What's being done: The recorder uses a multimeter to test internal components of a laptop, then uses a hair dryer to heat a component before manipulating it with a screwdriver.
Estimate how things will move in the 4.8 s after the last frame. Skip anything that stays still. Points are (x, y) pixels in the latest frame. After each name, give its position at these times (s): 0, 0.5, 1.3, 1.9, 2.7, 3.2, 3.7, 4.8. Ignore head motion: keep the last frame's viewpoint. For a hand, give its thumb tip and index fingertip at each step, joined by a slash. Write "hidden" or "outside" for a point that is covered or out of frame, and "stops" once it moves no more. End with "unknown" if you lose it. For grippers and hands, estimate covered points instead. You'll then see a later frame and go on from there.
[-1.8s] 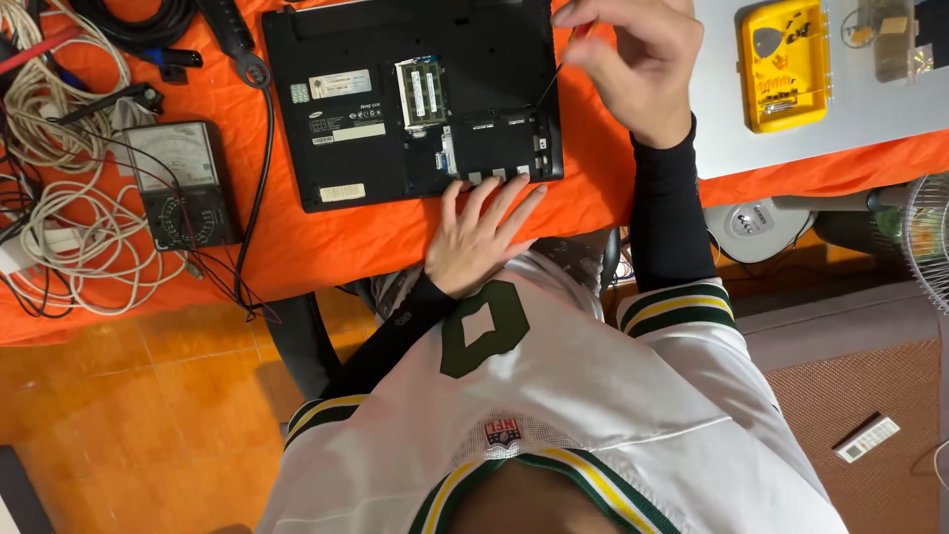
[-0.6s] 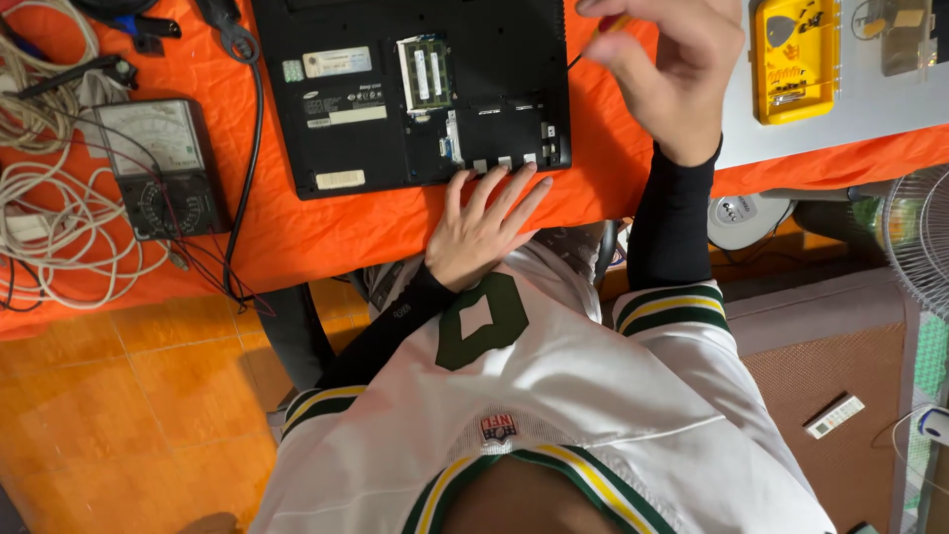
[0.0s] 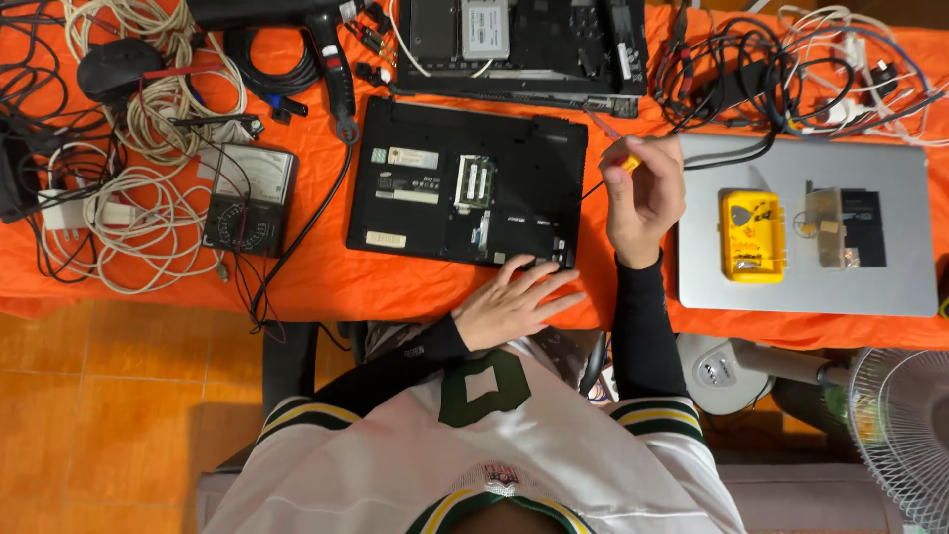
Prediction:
left hand: (545, 319)/(582, 294) (545, 332)/(576, 288) (548, 334)/(576, 282) (550, 331)/(578, 280) (552, 329)/(576, 281) (553, 328)/(576, 279) (553, 328)/(576, 278) (543, 317)/(568, 271)
right hand: (609, 165)/(628, 141) (604, 166)/(625, 144) (611, 173)/(621, 140) (602, 179)/(627, 152) (612, 179)/(621, 152) (612, 178)/(624, 153) (601, 178)/(622, 155) (589, 167)/(616, 144)

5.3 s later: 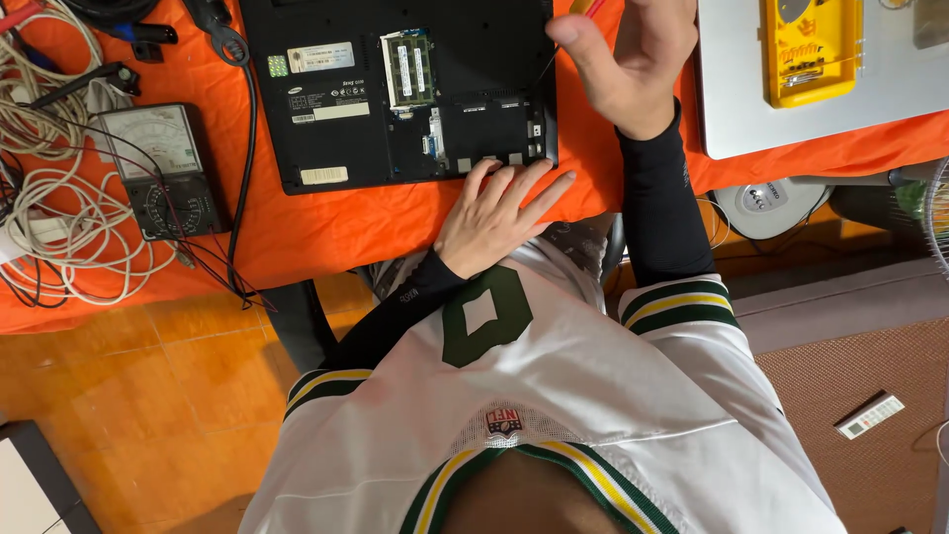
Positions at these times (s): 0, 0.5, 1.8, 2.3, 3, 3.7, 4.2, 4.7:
yellow and red screwdriver: (577, 14) (568, 25) (594, 28) (584, 38) (578, 46) (587, 33) (565, 24) (568, 28)
left hand: (548, 218)/(568, 172) (545, 223)/(566, 176) (553, 246)/(575, 194) (551, 249)/(575, 194) (552, 245)/(574, 191) (548, 244)/(573, 190) (539, 227)/(559, 176) (537, 226)/(558, 176)

